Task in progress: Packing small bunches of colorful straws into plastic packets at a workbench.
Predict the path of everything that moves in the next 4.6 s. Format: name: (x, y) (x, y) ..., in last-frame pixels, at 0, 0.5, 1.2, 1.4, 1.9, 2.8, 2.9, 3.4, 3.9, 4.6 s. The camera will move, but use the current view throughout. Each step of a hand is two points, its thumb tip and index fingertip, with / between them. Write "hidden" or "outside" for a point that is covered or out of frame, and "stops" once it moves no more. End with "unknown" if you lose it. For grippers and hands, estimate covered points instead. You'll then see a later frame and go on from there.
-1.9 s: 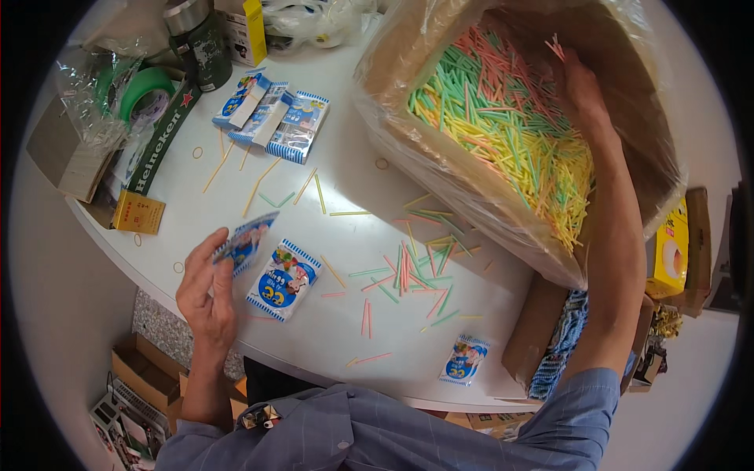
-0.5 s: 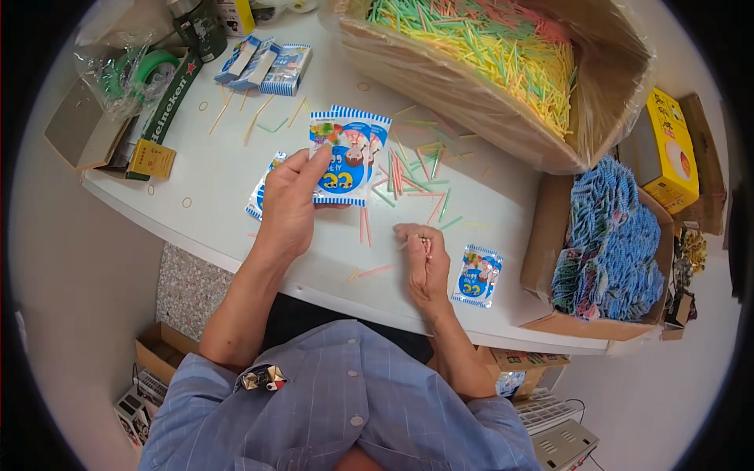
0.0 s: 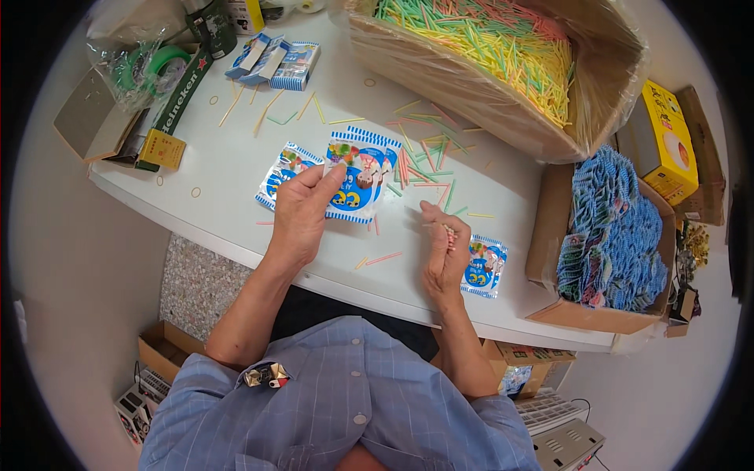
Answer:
blue and white plastic packet: (352, 180) (312, 158) (337, 183) (392, 212) (408, 250) (403, 252) (404, 250) (394, 244) (481, 263) (485, 267)
blue and white plastic packet: (373, 171) (335, 171) (290, 172) (290, 172) (290, 172) (290, 172) (290, 172) (290, 172) (293, 173) (276, 162)
bunch of pink straws: (450, 237) (435, 231) (455, 218) (469, 215) (469, 209) (438, 220) (428, 221) hidden hidden hidden
left hand: (339, 168)/(351, 166) (303, 158)/(300, 174) (340, 184)/(347, 179) (388, 212)/(395, 214) (403, 249)/(399, 259) (403, 249)/(408, 247) (406, 249)/(412, 243) (400, 236)/(404, 237) (286, 178)/(266, 167) (264, 178)/(262, 165)
right hand: (435, 225)/(430, 216) (425, 224)/(419, 217) (481, 201)/(470, 198) (497, 202)/(486, 195) (504, 194)/(488, 184) (433, 213)/(415, 202) (439, 209)/(415, 194) (404, 249)/(407, 221) (483, 262)/(491, 264) outside

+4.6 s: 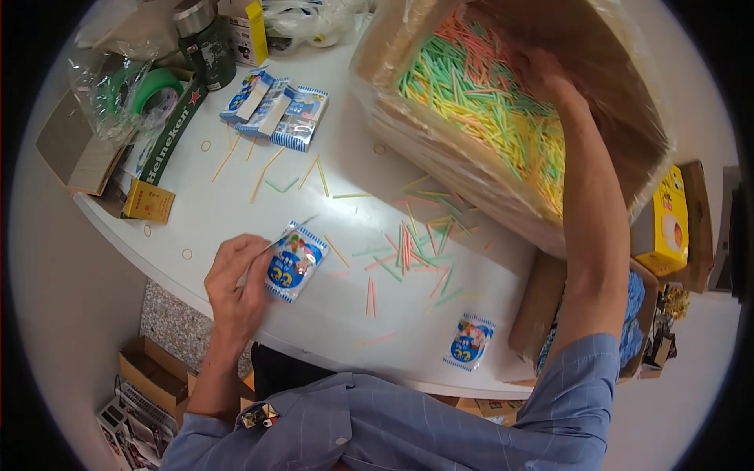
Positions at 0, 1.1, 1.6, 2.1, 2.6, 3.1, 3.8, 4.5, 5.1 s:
blue and white plastic packet: (278, 241) (296, 150) (471, 275) (377, 230) (409, 237) (392, 283) (402, 320) (405, 333) (405, 334)
bunch of mostly pink straws: hidden (566, 90) (413, 328) (419, 310) (441, 311) (440, 316) (478, 319) (463, 324) (461, 325)
left hand: (264, 256)/(263, 243) (261, 175)/(292, 176) (455, 281)/(454, 285) (362, 239)/(372, 236) (402, 237)/(403, 226) (390, 285)/(394, 273) (392, 316)/(394, 317) (400, 329)/(403, 325) (402, 329)/(405, 329)
right hand: (513, 52)/(510, 47) (554, 106)/(536, 120) (413, 302)/(398, 320) (414, 308)/(410, 298) (455, 297)/(451, 287) (455, 302)/(446, 291) (498, 308)/(493, 295) (480, 315)/(473, 301) (478, 315)/(471, 303)

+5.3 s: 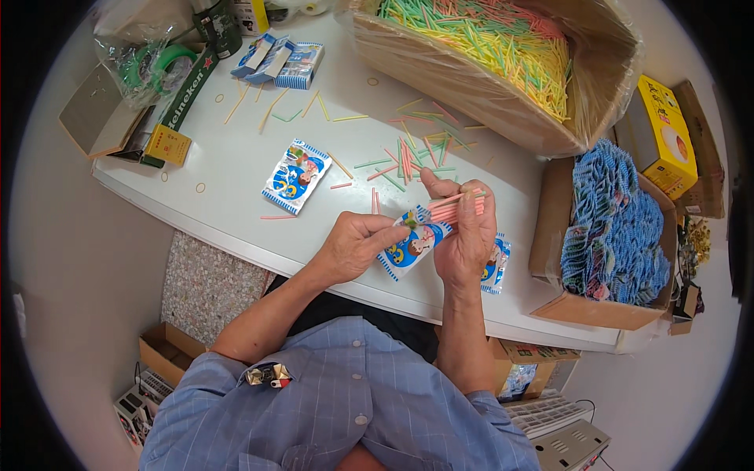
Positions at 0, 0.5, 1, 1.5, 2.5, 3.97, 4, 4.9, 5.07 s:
blue and white plastic packet: (410, 241) (409, 242) (409, 244) (404, 234) (475, 259) stops
blue and white plastic packet: (298, 175) (298, 175) (298, 175) (298, 175) (300, 174) (257, 103) (247, 99) (375, 144) (360, 156)
bunch of mostly pink straws: hidden hidden hidden hidden hidden outside outside (444, 228) (420, 234)
left hand: (403, 232)/(408, 239) (404, 232)/(407, 241) (403, 233)/(407, 244) (405, 229)/(410, 219) (292, 174)/(274, 159) (256, 150)/(255, 140) (249, 144)/(250, 137) (355, 133)/(366, 135) (347, 139)/(357, 141)
right hand: (470, 194)/(461, 185) (458, 203)/(457, 185) (457, 208)/(453, 195) (450, 195)/(412, 190) (477, 248)/(487, 257) outside outside (424, 222)/(418, 211) (412, 232)/(410, 216)

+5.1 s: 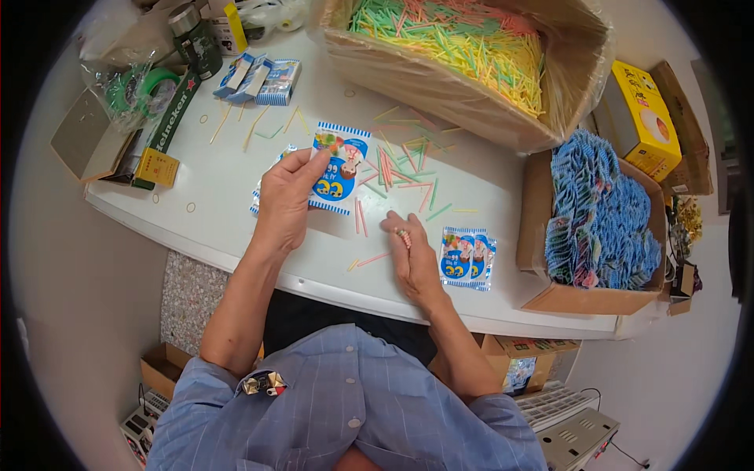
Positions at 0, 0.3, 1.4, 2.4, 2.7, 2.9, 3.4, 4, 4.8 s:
blue and white plastic packet: (336, 168) (373, 208) (394, 243) (383, 249) (377, 251) (369, 248) (451, 258) stops
blue and white plastic packet: (266, 186) (266, 186) (266, 186) (266, 186) (266, 186) (266, 186) (287, 183) (288, 178) (277, 163)
bunch of mostly pink straws: (404, 238) (460, 213) (445, 201) (413, 215) hidden hidden hidden hidden hidden
left hand: (326, 153)/(335, 153) (368, 200)/(368, 210) (384, 237)/(387, 240) (382, 235)/(388, 242) (378, 234)/(386, 235) (366, 226)/(376, 226) (283, 182)/(266, 178) (269, 185)/(264, 179) (262, 176)/(257, 164)
right hand: (396, 237)/(394, 222) (469, 201)/(458, 197) (461, 184)/(447, 183) (406, 210)/(398, 211) (395, 219)/(384, 195) (385, 236)/(396, 196) (450, 252)/(466, 252) outside outside

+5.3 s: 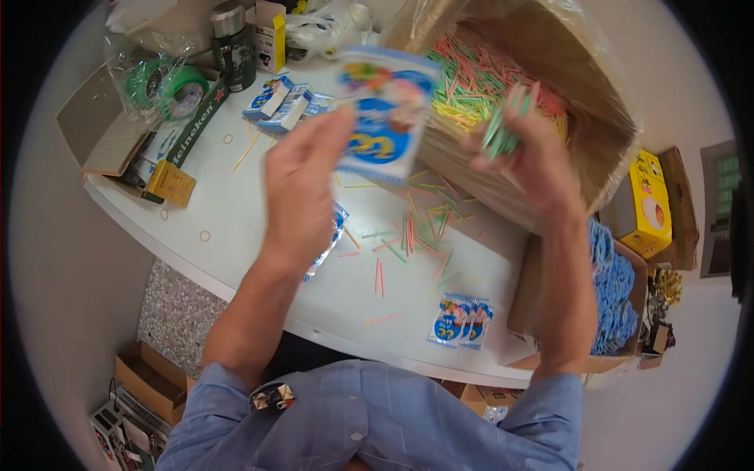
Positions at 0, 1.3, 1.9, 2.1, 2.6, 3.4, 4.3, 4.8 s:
blue and white plastic packet: (383, 114) (392, 189) (380, 266) (381, 275) (397, 297) (404, 301) (398, 297) (449, 318)
blue and white plastic packet: (328, 238) (328, 238) (328, 238) (328, 238) (328, 238) (328, 238) (328, 238) (317, 224)
bunch of green and pink straws: (509, 120) (424, 282) (434, 281) (460, 276) (467, 279) (442, 284) hidden hidden
left hand: (337, 115)/(360, 110) (378, 173)/(380, 178) (377, 259)/(377, 264) (376, 270)/(376, 271) (388, 291)/(389, 286) (398, 298)/(401, 289) (389, 293)/(389, 279) (307, 228)/(289, 217)
right hand: (511, 105)/(486, 115) (416, 279)/(413, 272) (452, 264)/(437, 258) (479, 261)/(464, 257) (490, 264)/(475, 259) (444, 272)/(432, 263) (399, 304)/(405, 283) (462, 308)/(478, 307)

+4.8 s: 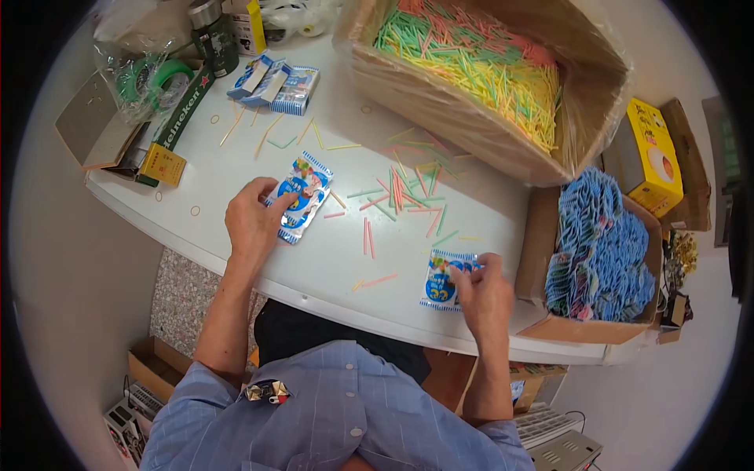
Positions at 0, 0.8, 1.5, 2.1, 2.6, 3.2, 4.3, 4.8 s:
blue and white plastic packet: (299, 188) (292, 174) (273, 155) (452, 146) (375, 150) (373, 148) (368, 241) (377, 255)
bunch of mostly green straws: hidden hidden (523, 33) (418, 215) (425, 231) (411, 240) (451, 232) (444, 228)
left hand: (291, 195)/(274, 187) (275, 193)/(277, 180) (259, 177)/(258, 164) (430, 143)/(427, 161) (358, 160)/(369, 164) (362, 146)/(366, 145) (368, 240)/(369, 240) (367, 247)/(371, 244)
right hand: (460, 269)/(477, 268) (511, 49)/(507, 43) (522, 44)/(523, 36) (426, 188)/(400, 197) (402, 233)/(391, 226) (405, 236)/(400, 229) (466, 219)/(453, 211) (464, 215)/(449, 210)

